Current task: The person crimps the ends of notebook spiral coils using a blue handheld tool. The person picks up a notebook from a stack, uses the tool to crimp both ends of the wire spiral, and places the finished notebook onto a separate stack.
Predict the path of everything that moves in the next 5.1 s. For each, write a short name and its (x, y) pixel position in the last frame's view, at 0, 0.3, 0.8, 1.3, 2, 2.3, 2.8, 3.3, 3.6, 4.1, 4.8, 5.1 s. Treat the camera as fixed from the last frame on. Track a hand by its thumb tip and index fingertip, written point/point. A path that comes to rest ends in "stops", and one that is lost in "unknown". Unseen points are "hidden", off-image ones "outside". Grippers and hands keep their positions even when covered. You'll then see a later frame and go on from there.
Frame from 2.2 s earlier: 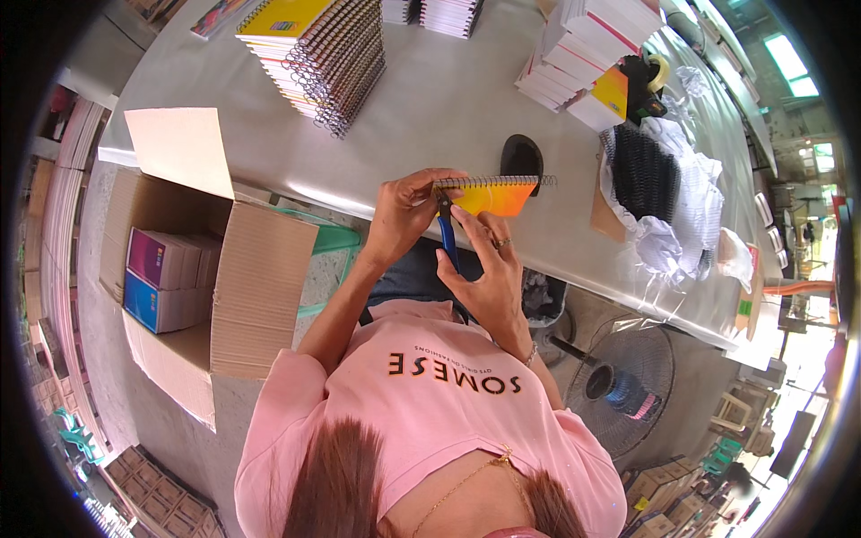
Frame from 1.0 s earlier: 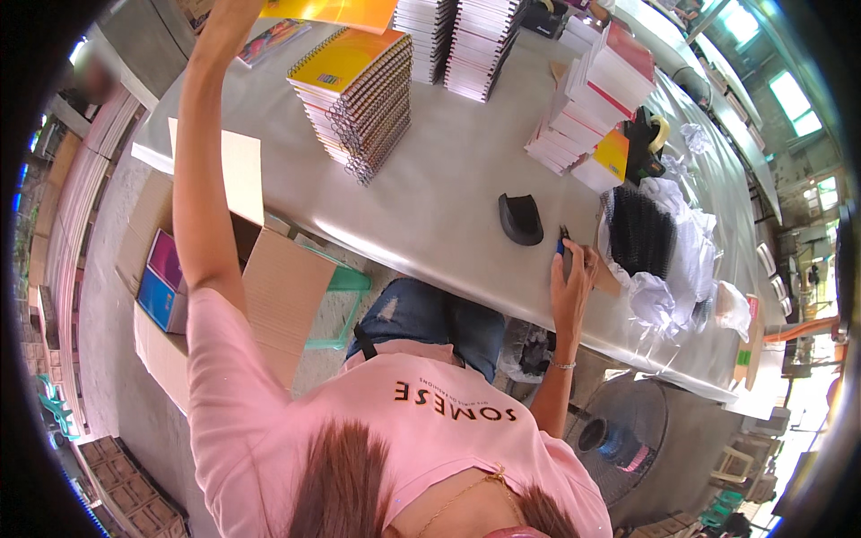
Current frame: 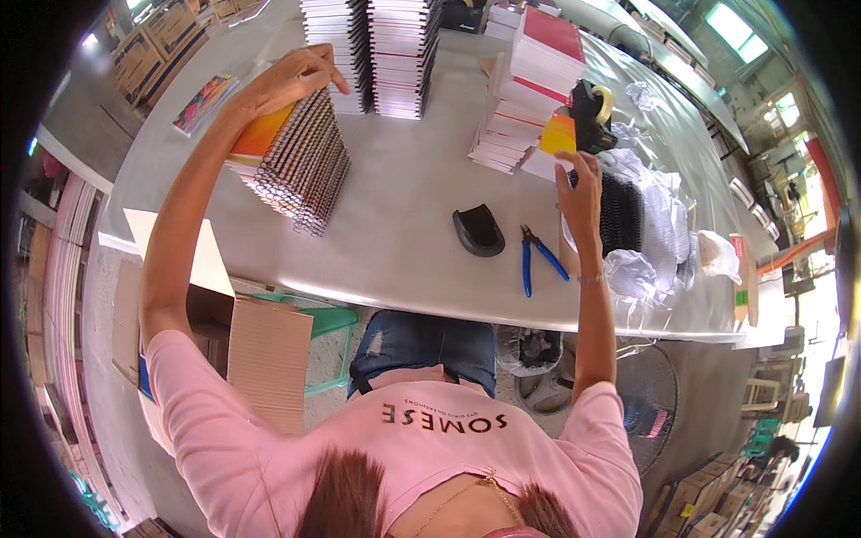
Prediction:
yellow-orange notebook: (558, 134) (561, 136) (558, 138) (559, 138) (445, 240) (426, 260) (435, 253) (439, 251) stops
black spiral coil: hidden hidden hidden hidden hidden hidden (643, 207) (636, 221) (551, 258) (515, 263) (512, 258) (509, 261)
left hand: (332, 79)/(340, 89) (375, 88)/(382, 80) (498, 269)/(507, 248) (498, 256)/(503, 244) (424, 249)/(431, 216) (416, 255)/(428, 245) (470, 269)/(452, 245) (483, 264)/(461, 244) (481, 264)/(461, 244) (476, 265)/(458, 248) (480, 262)/(461, 244) (480, 262)/(461, 240)
right hand: (557, 169)/(561, 155) (563, 162)/(562, 149) (561, 163)/(561, 152) (575, 167)/(572, 157) (619, 229)/(628, 225) (615, 226)/(621, 222) (637, 223)/(640, 221) (635, 225)/(637, 211) (587, 251)/(589, 241) (495, 268)/(501, 255) (503, 260)/(500, 251) (495, 265)/(498, 256)

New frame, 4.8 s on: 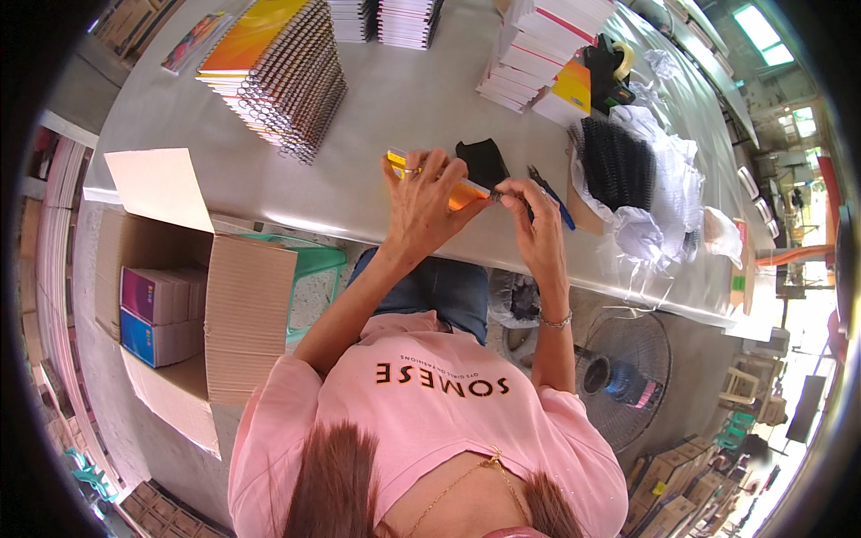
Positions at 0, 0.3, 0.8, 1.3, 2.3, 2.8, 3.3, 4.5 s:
black rubber pad: (482, 163) (482, 163) (482, 163) (482, 163) (476, 210) (481, 197) (480, 205) (476, 194)
yellow-orange notebook: (439, 182) (440, 180) (444, 182) (437, 188) (414, 195) (423, 202) (431, 202) (440, 203)
black spiral coil: (517, 198) (513, 199) (510, 190) (494, 207) (484, 237) (479, 231) (489, 230) (466, 217)
left hand: (481, 199)/(461, 178) (481, 199)/(462, 173) (465, 191)/(458, 159) (448, 200)/(428, 165) (428, 212)/(402, 174) (431, 214)/(406, 168) (434, 214)/(405, 150) (436, 213)/(416, 156)
right hand: (506, 199)/(504, 189) (498, 203)/(502, 194) (503, 192)/(505, 187) (500, 183)/(500, 179) (501, 218)/(492, 214) (482, 220)/(493, 206) (489, 212)/(494, 208) (500, 197)/(490, 198)

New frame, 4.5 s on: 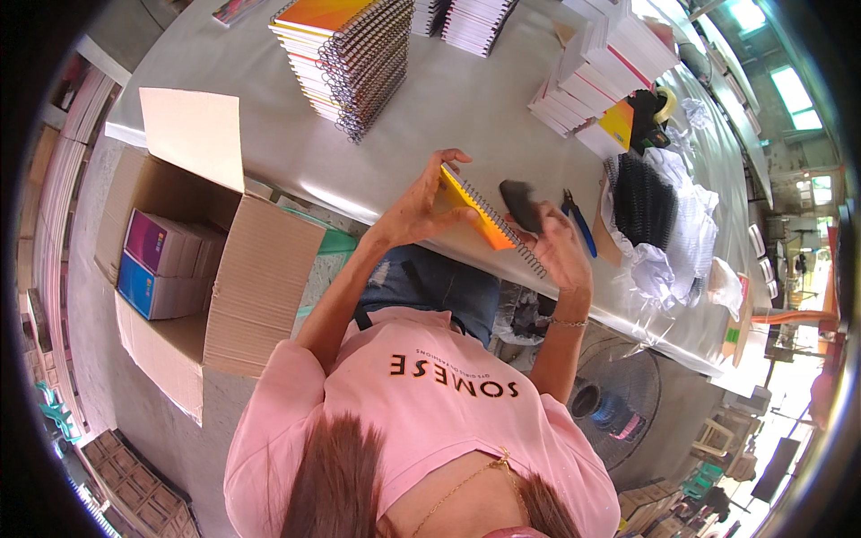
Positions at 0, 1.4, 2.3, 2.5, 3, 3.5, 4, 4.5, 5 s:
blue-handled pliers: (576, 217) (593, 235) (464, 225) (462, 225) (503, 242) (574, 217) (579, 218) (594, 221) (594, 221)
black rubber pad: (521, 206) (519, 177) stops
yellow-orange notebook: (476, 208) (492, 206) (496, 204) (495, 203) (483, 199) outside outside outside outside
black spiral coil: (500, 226) (505, 201) (502, 191) (502, 189) (490, 179) (415, 78) outside outside outside
left hand: (472, 217)/(464, 158) (474, 190)/(470, 185) (453, 196)/(473, 180) (450, 198)/(473, 181) (451, 195)/(461, 170) outside outside (379, 23)/outside (524, 131)/(537, 96)
right hand: (537, 214)/(527, 213) (575, 232)/(603, 219) (453, 249)/(480, 208) (453, 248)/(477, 209) (500, 238)/(496, 222) (560, 218)/(574, 202) (569, 211)/(576, 201) (625, 128)/(640, 134) (612, 125)/(616, 135)

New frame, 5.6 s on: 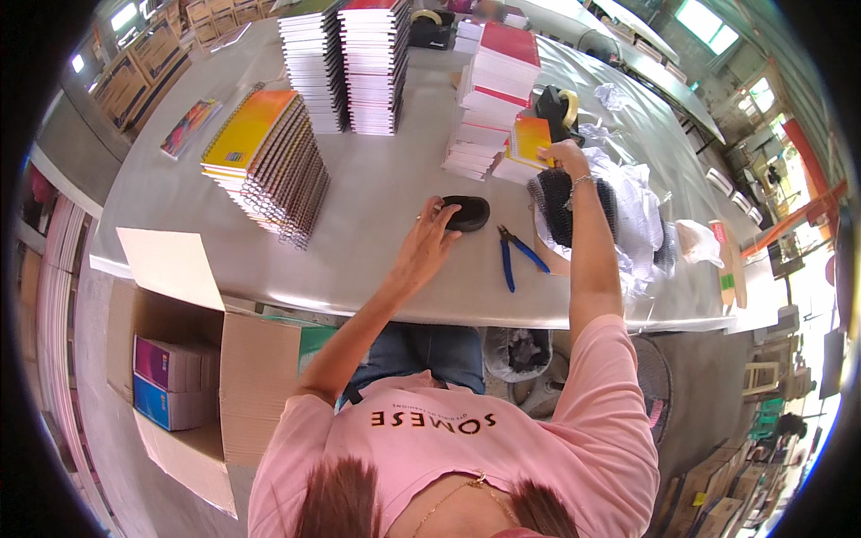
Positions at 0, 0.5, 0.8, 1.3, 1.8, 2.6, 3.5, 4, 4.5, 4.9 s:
black rubber pad: (465, 213) (467, 212) (467, 211) (467, 211) (467, 211) (467, 211) (467, 211) (465, 211) (484, 246) (470, 258)
yellow-orange notebook: (531, 140) (518, 204) (460, 239) (428, 253) (434, 245) (429, 244) (425, 248) (396, 249) (397, 258) (397, 257)
black spiral coil: hidden hidden (613, 207) (616, 194) (536, 271) (500, 257) (488, 245) (473, 266) (474, 289) (467, 288)
left hand: (462, 234)/(462, 208) (494, 210)/(493, 185) (440, 235)/(442, 221) (420, 255)/(428, 238) (475, 262)/(435, 231) (471, 257)/(440, 230) (457, 251)/(439, 228) (420, 259)/(398, 228) (426, 270)/(393, 231) (426, 274)/(394, 234)
right hand: (540, 150)/(554, 160) (514, 225)/(521, 218) (602, 221)/(609, 225) (615, 218)/(617, 215) (542, 244)/(539, 235) (486, 259)/(492, 246) (480, 250)/(484, 244) (462, 225)/(473, 204) (504, 250)/(471, 237) (486, 289)/(482, 276)

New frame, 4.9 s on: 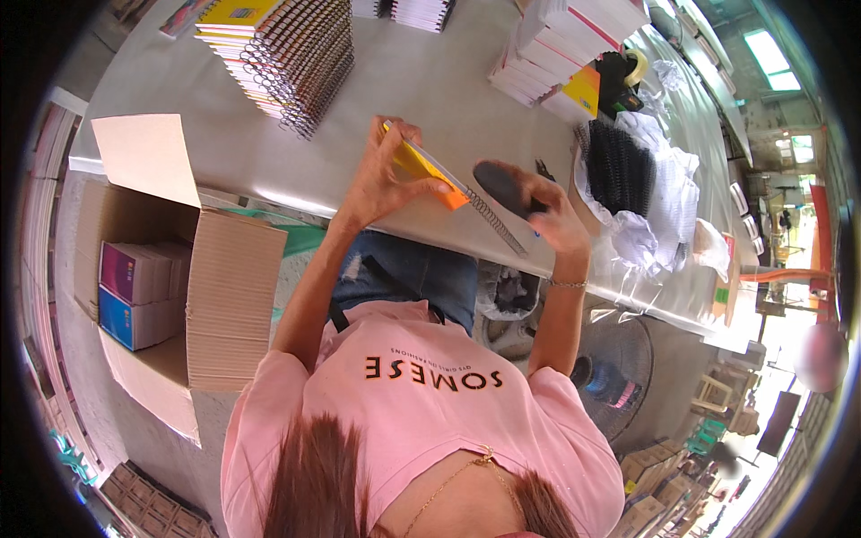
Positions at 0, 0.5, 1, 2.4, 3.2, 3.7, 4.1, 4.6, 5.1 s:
blue-handled pliers: (545, 175) (545, 175) (545, 175) (545, 175) (548, 192) (467, 211) (424, 211) (426, 213) (453, 228)
black rubber pad: (507, 188) (484, 191) (484, 200) (465, 195) (478, 142) stops
yellow-orange notebook: (426, 168) (426, 173) (431, 178) (446, 197) (461, 184) (448, 182) (466, 182) (466, 178) (457, 172)
black spiral coil: (494, 221) (498, 234) (484, 226) (462, 207) (474, 175) (478, 180) (477, 171) (473, 162) (467, 152)
left hand: (446, 193)/(418, 139) (443, 193)/(417, 132) (447, 202)/(414, 112) (451, 208)/(440, 150) (443, 169)/(436, 154) (437, 176)/(436, 165) (424, 178)/(434, 165) (416, 176)/(430, 159) (420, 169)/(425, 152)
right hand: (521, 230)/(514, 212) (487, 213)/(490, 192) (488, 215)/(486, 194) (492, 216)/(483, 198) (539, 206)/(565, 183) (451, 242)/(483, 192) (416, 240)/(441, 196) (416, 243)/(440, 202) (464, 224)/(454, 196)

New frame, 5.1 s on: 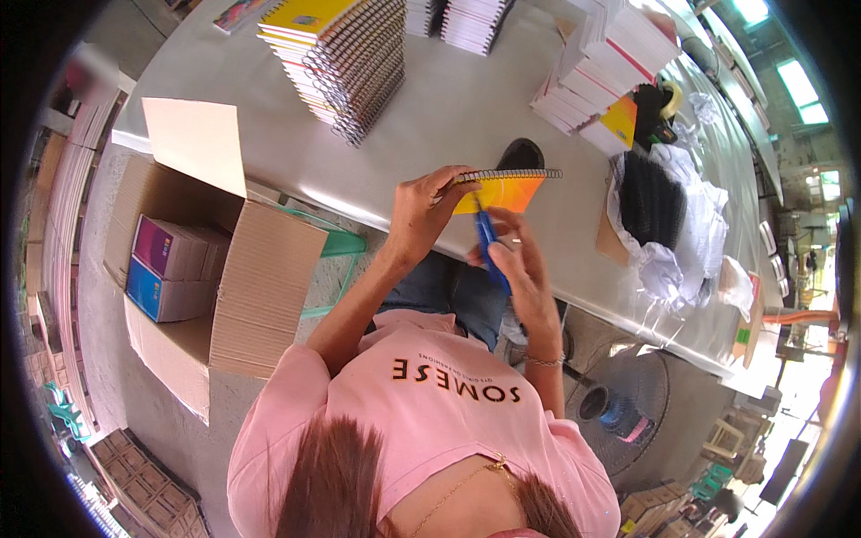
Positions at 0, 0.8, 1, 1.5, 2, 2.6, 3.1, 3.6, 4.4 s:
blue-handled pliers: (488, 242) (572, 200) (575, 204) (585, 211) stops
yellow-orange notebook: (496, 192) outside outside (324, 11) outside stops
yellow-orange notebook: (620, 120) (620, 120) (620, 120) (620, 120) (620, 119) (665, 127) (562, 184) (483, 198) (475, 194)
black spiral coil: (507, 174) outside outside (349, 14) (352, 10) stops
black spiral coil: hidden hidden hidden hidden hidden hidden hidden (678, 229) (548, 219)
left hand: (462, 186)/(467, 170) outside outside outside (513, 1)/(535, 6) (544, 184)/(554, 163) (533, 171)/(539, 161) (474, 198)/(483, 184) (509, 215)/(497, 191)
right hand: (499, 242)/(492, 215) (560, 215)/(579, 196) (564, 218)/(582, 200) (625, 159)/(632, 149) (619, 131)/(623, 139) (657, 152)/(657, 156) (655, 226)/(661, 225) (664, 231)/(669, 231) (534, 224)/(543, 213)

